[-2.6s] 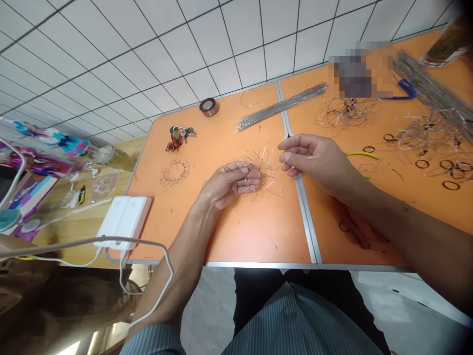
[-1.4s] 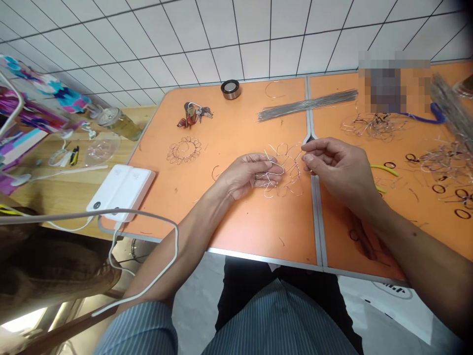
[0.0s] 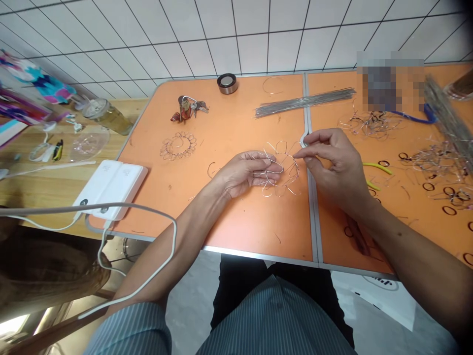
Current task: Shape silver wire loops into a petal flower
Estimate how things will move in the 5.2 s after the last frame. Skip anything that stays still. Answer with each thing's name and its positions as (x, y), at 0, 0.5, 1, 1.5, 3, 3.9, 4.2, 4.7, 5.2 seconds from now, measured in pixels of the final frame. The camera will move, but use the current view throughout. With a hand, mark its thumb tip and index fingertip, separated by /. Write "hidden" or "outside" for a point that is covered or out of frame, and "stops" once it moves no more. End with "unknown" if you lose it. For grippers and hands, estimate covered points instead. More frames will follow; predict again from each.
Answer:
right hand: (306, 154)/(292, 160) (306, 156)/(285, 153) (306, 154)/(290, 151) (308, 155)/(287, 155) (295, 156)/(290, 155) (300, 153)/(298, 151) (303, 147)/(301, 150) (299, 149)/(301, 149) (294, 151)/(303, 153)

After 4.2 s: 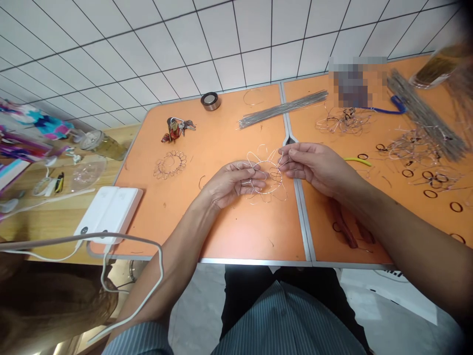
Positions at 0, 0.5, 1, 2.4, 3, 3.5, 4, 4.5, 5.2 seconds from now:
silver wire petal flower: (266, 174) (266, 175) (267, 177) (262, 184) (262, 184) (259, 178) (262, 184) stops
left hand: (259, 171)/(258, 170) (259, 172)/(259, 170) (262, 171)/(263, 171) (263, 169)/(269, 174) (261, 167)/(270, 173) (254, 163)/(262, 165) (259, 168)/(265, 172) (261, 172)/(263, 175) (261, 171)/(269, 175)
right hand: (283, 151)/(281, 154) (279, 154)/(281, 153) (274, 156)/(283, 157) (285, 157)/(283, 158) (283, 161)/(281, 161) (281, 164)/(276, 165) (279, 172)/(263, 178) (280, 173)/(262, 182) (283, 167)/(274, 179)

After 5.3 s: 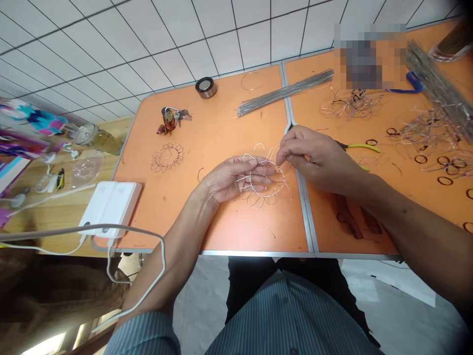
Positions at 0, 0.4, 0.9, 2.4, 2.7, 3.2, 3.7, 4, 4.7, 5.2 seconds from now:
left hand: (261, 160)/(270, 165) (258, 158)/(266, 162) (263, 159)/(270, 166) (264, 160)/(271, 165) (264, 159)/(272, 165) (265, 169)/(271, 166) stops
right hand: (288, 154)/(277, 168) (296, 142)/(285, 157) (287, 149)/(284, 151) (281, 156)/(284, 155) (281, 156)/(284, 155) (281, 157)/(283, 156) (281, 157)/(283, 157) (282, 150)/(283, 155) (280, 150)/(284, 157) (280, 158)/(285, 156)

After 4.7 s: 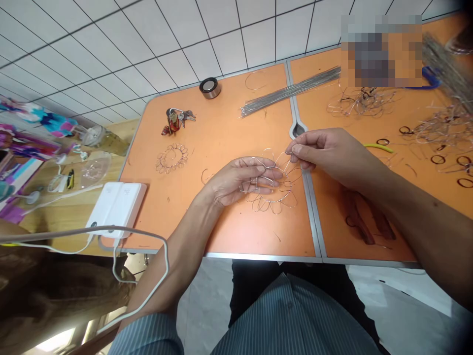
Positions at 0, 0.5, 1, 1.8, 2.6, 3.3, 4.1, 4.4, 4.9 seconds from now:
left hand: (269, 168)/(274, 166) (268, 168)/(274, 167) (268, 168)/(274, 166) (268, 167)/(273, 166) (269, 168)/(274, 167) (268, 169)/(274, 166) (267, 162)/(274, 166) (267, 157)/(276, 165) (267, 157)/(275, 165)
right hand: (285, 151)/(290, 158) (286, 159)/(290, 157) (283, 158)/(290, 157) (286, 160)/(295, 160) (284, 161)/(294, 159) (291, 161)/(291, 157) (285, 162)/(288, 156) (286, 160)/(289, 155) (283, 163)/(288, 157)

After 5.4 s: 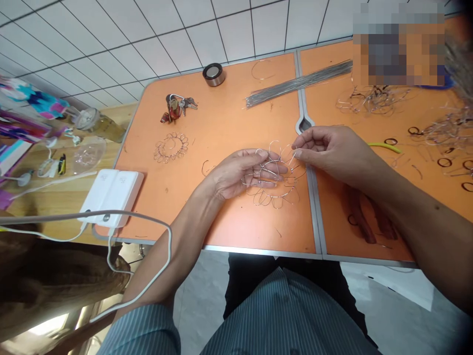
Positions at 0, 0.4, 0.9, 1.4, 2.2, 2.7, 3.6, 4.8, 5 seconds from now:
silver wire petal flower: (272, 175) (272, 176) (272, 175) (272, 175) (272, 174) (273, 175) (267, 183) (273, 183) (273, 184)
right hand: (287, 157)/(295, 152) (285, 155)/(298, 152) (286, 153)/(293, 153) (287, 153)/(295, 153) (287, 152)/(293, 150) (295, 150)/(290, 142) (286, 162)/(276, 170) (289, 154)/(279, 157) (289, 154)/(280, 157)

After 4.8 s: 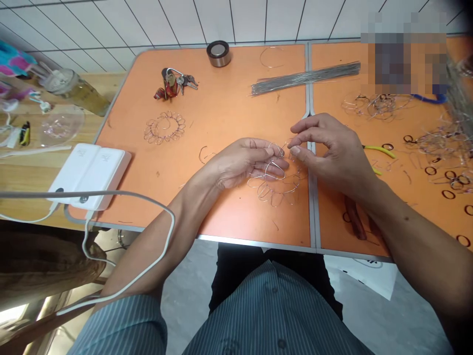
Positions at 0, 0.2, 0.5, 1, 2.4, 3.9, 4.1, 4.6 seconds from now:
right hand: (295, 148)/(284, 149) (295, 147)/(285, 150) (293, 147)/(286, 153) (291, 149)/(289, 154) (290, 150)/(292, 156) (298, 142)/(291, 150) (299, 142)/(294, 147) (299, 143)/(292, 140)

